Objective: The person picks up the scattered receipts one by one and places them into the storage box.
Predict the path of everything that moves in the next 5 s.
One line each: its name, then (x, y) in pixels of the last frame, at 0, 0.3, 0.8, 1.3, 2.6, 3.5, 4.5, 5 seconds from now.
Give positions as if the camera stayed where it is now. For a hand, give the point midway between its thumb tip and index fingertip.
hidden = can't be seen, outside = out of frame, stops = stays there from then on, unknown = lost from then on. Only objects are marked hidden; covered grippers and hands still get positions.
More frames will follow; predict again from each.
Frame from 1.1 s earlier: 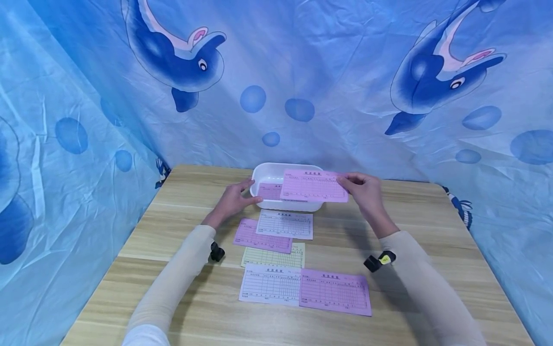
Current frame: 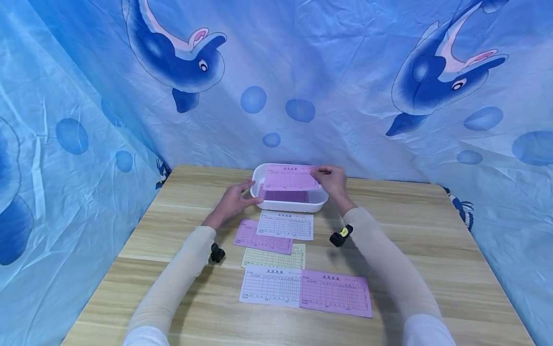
pink receipt: (291, 178) (288, 183) (283, 188) (283, 193) stops
right hand: (309, 170) (303, 173) (297, 178) (297, 176) (334, 207) (353, 257) (357, 280) (357, 285)

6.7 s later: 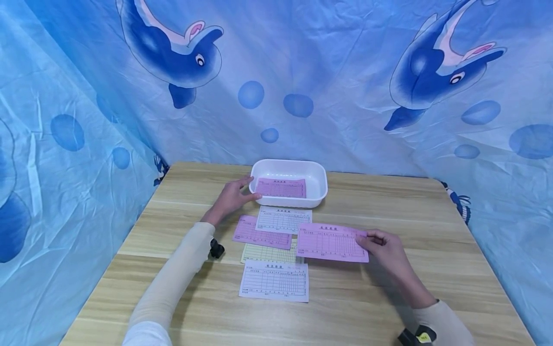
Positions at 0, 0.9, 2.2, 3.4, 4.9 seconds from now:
pink receipt: (333, 242) (323, 218) (300, 178) (282, 182) (281, 188)
right hand: (355, 239) (346, 213) (320, 173) (296, 174) (307, 185)

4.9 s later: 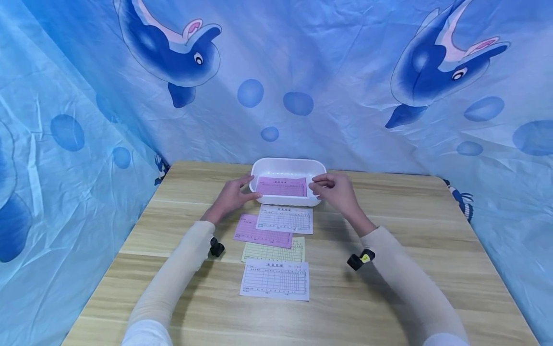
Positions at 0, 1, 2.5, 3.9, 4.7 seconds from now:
white receipt: (275, 280) (275, 280) (276, 279) (287, 252) (293, 215)
right hand: (306, 184) (302, 246) (298, 271) (310, 244) (317, 209)

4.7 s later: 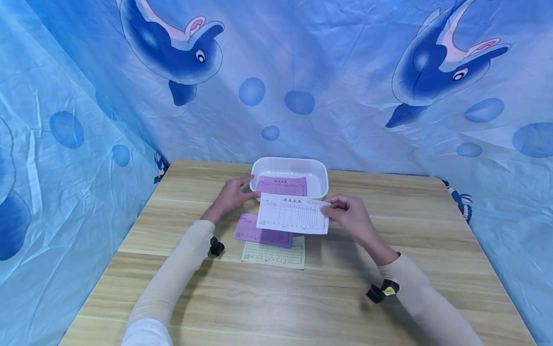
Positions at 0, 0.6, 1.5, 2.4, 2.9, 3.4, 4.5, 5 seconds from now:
white receipt: (294, 213) (295, 192) (288, 175) (279, 182) (282, 187) stops
right hand: (318, 208) (319, 187) (307, 169) (295, 174) (300, 171) (302, 178) (309, 211) (308, 215)

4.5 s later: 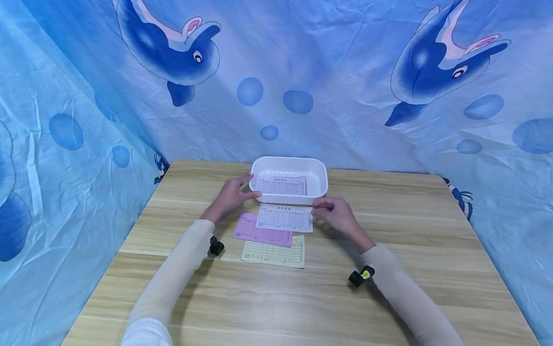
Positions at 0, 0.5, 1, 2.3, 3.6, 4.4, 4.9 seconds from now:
white receipt: (284, 218) (284, 218) (285, 218) (286, 220) (292, 211) (293, 185) (293, 172)
right hand: (308, 210) (307, 214) (305, 215) (305, 214) (313, 200) (315, 177) (316, 165)

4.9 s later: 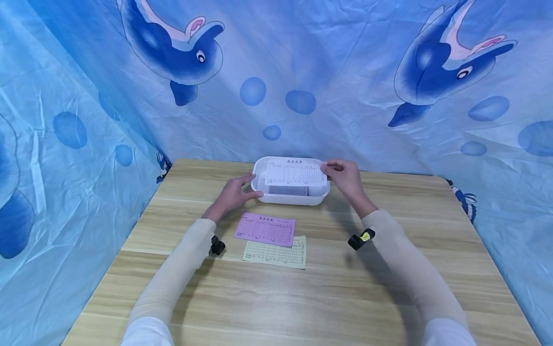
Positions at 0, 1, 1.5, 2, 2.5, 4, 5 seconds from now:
white receipt: (296, 172) (287, 174) (282, 180) (283, 185) stops
right hand: (318, 165) (306, 167) (300, 171) (303, 168) (304, 176) (288, 223) (288, 227)

